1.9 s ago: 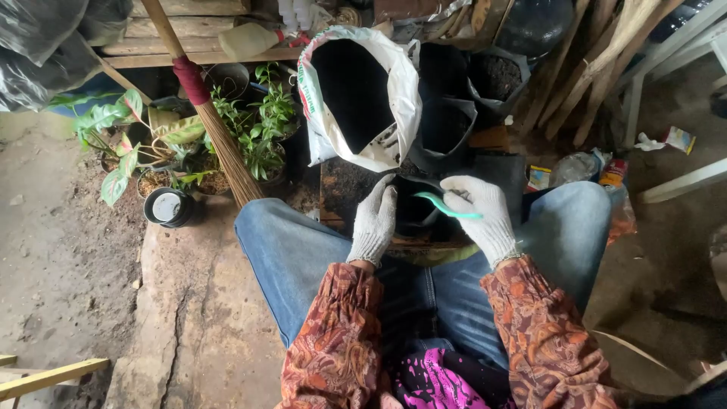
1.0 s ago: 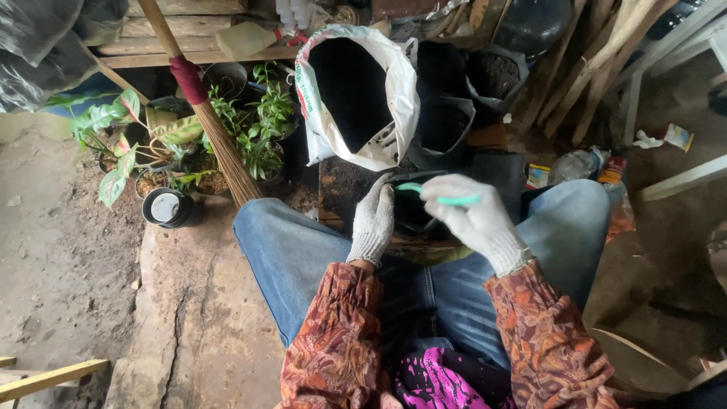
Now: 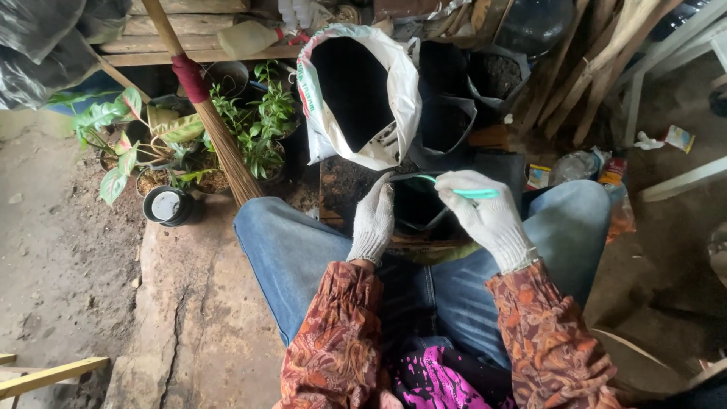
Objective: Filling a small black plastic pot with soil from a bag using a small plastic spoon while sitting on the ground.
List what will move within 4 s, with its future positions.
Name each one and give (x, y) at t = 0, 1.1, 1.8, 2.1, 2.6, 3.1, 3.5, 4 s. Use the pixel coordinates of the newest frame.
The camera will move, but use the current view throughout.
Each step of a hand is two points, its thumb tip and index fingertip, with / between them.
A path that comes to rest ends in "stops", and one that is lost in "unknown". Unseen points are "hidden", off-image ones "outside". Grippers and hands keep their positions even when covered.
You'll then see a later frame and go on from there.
green plastic spoon: (452, 190) (461, 164) (449, 123) (433, 100) (404, 61) (386, 61) (381, 82) (375, 100)
left hand: (389, 186)/(393, 172) (382, 177)/(382, 162) (369, 147)/(366, 129) (359, 123)/(358, 109) (330, 87)/(329, 68) (338, 73)/(292, 60) (326, 89)/(299, 46) (333, 82)/(307, 45)
right hand: (439, 192)/(435, 185) (447, 160)/(444, 154) (433, 120)/(431, 118) (417, 100)/(426, 96) (396, 68)/(397, 64) (376, 68)/(370, 60) (375, 88)/(364, 79) (380, 99)/(371, 88)

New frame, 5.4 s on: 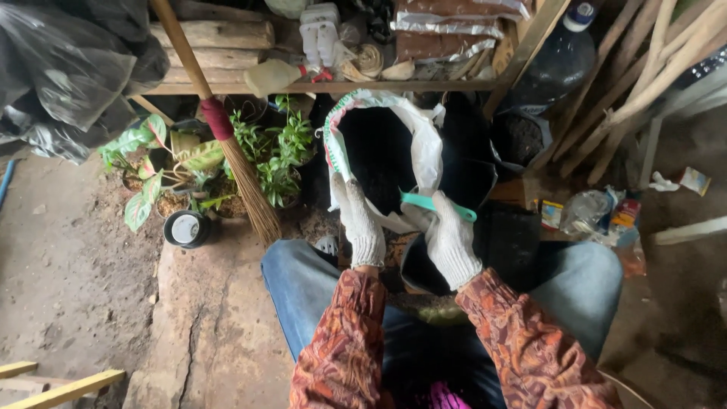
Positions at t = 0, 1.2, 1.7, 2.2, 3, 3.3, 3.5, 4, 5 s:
green plastic spoon: (423, 202) (443, 234) (461, 254) (477, 273) (488, 290) stops
small black plastic polybag pot: (429, 267) (429, 267) (429, 267) (429, 267) (437, 280) (439, 295) (440, 305) (431, 291) (433, 291)
left hand: (348, 176)/(335, 175) (369, 241)/(358, 216) (382, 271)/(370, 249) (400, 286)/(391, 264) (410, 294)/(405, 278) (411, 294)/(405, 278) (405, 288)/(398, 270) (393, 268)/(407, 258) (395, 269)/(407, 261)
right hand: (439, 196)/(426, 194) (467, 227)/(453, 219) (491, 248)/(476, 243) (515, 263)/(497, 260) (502, 281)/(491, 276) (496, 285)/(489, 278) stops

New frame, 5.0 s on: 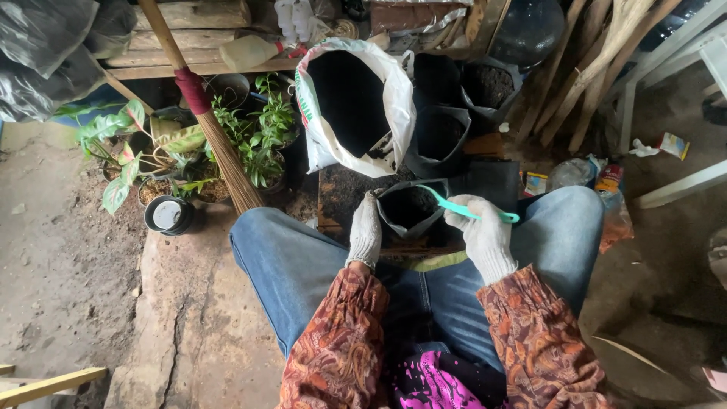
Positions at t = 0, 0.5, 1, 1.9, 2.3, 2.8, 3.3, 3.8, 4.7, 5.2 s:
green plastic spoon: (461, 209) (467, 208) (463, 206) (443, 193) (458, 200) (449, 196) (444, 204) (447, 200) (449, 204) (439, 212)
right hand: (470, 203)/(460, 199) (472, 204)/(463, 199) (470, 207)/(455, 204) (439, 175)/(428, 191) (454, 181)/(451, 190) (451, 185)/(439, 184) (437, 192)/(434, 196) (435, 202)/(429, 196) (429, 202)/(424, 195) (425, 216)/(417, 207)

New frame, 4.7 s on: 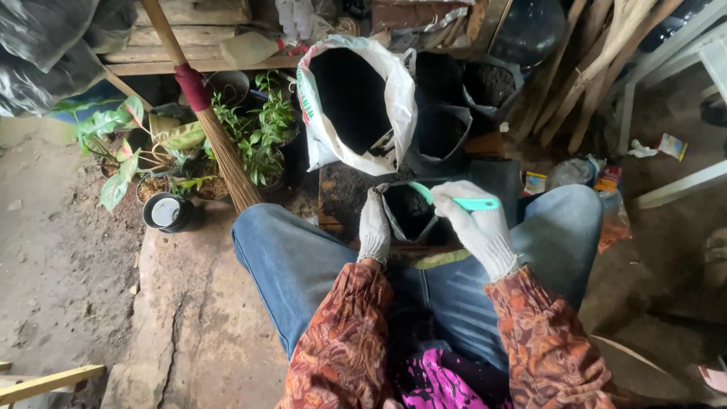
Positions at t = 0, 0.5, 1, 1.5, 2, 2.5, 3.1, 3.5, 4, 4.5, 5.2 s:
small black plastic polybag pot: (410, 212) (412, 209) (414, 207) (413, 211) (424, 218) (424, 218) (418, 213) stops
left hand: (374, 182)/(385, 183) (374, 184)/(392, 181) (374, 186)/(393, 182) (381, 183)/(395, 178) (419, 206)/(398, 174) (402, 207)/(395, 175) (390, 188)/(390, 168) (383, 189)/(393, 180) stops
right hand: (432, 201)/(427, 194) (429, 214)/(420, 206) (428, 209)/(421, 203) (439, 199)/(434, 192) (433, 201)/(432, 192) (434, 197)/(432, 189) (445, 199)/(438, 183) (432, 212)/(426, 195) (437, 198)/(434, 196) (438, 193)/(435, 190) (431, 217)/(424, 209)

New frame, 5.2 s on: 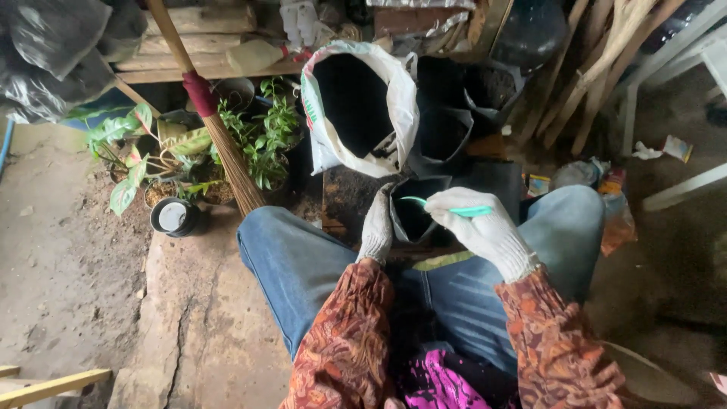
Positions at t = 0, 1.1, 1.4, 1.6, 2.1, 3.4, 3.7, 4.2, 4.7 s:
left hand: (388, 185)/(398, 179) (384, 186)/(396, 180) (380, 186)/(394, 180) (379, 184)/(395, 179) (379, 183)/(394, 179) (408, 203)/(401, 179) (418, 205)/(403, 178) (404, 202)/(401, 179) (392, 192)/(395, 178)
right hand: (433, 213)/(426, 206) (456, 190)/(449, 196) (440, 194)/(435, 194) (440, 208)/(432, 198) (431, 221)/(423, 216) (441, 200)/(437, 193) (440, 201)/(435, 192) (446, 199)/(439, 195) (437, 206)/(431, 201)

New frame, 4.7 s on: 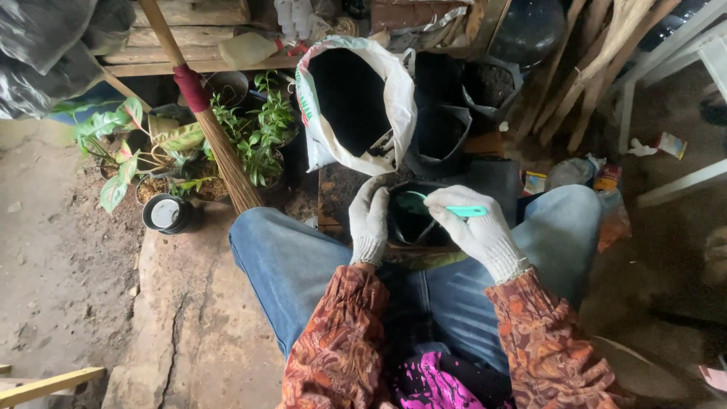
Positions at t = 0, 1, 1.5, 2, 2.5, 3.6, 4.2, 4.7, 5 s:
left hand: (386, 193)/(389, 178) (373, 186)/(388, 187) (368, 184)/(387, 183) (369, 187)/(385, 191) (377, 187)/(383, 191) (368, 185)/(387, 183) (371, 185)/(388, 184) (363, 185)/(383, 183) (366, 184)/(388, 182)
right hand: (431, 207)/(425, 202) (441, 198)/(440, 195) (430, 209)/(419, 200) (427, 203)/(422, 198) (431, 194)/(430, 193) (430, 206)/(425, 199) (434, 205)/(429, 199) (417, 216)/(410, 206) (432, 203)/(427, 195)

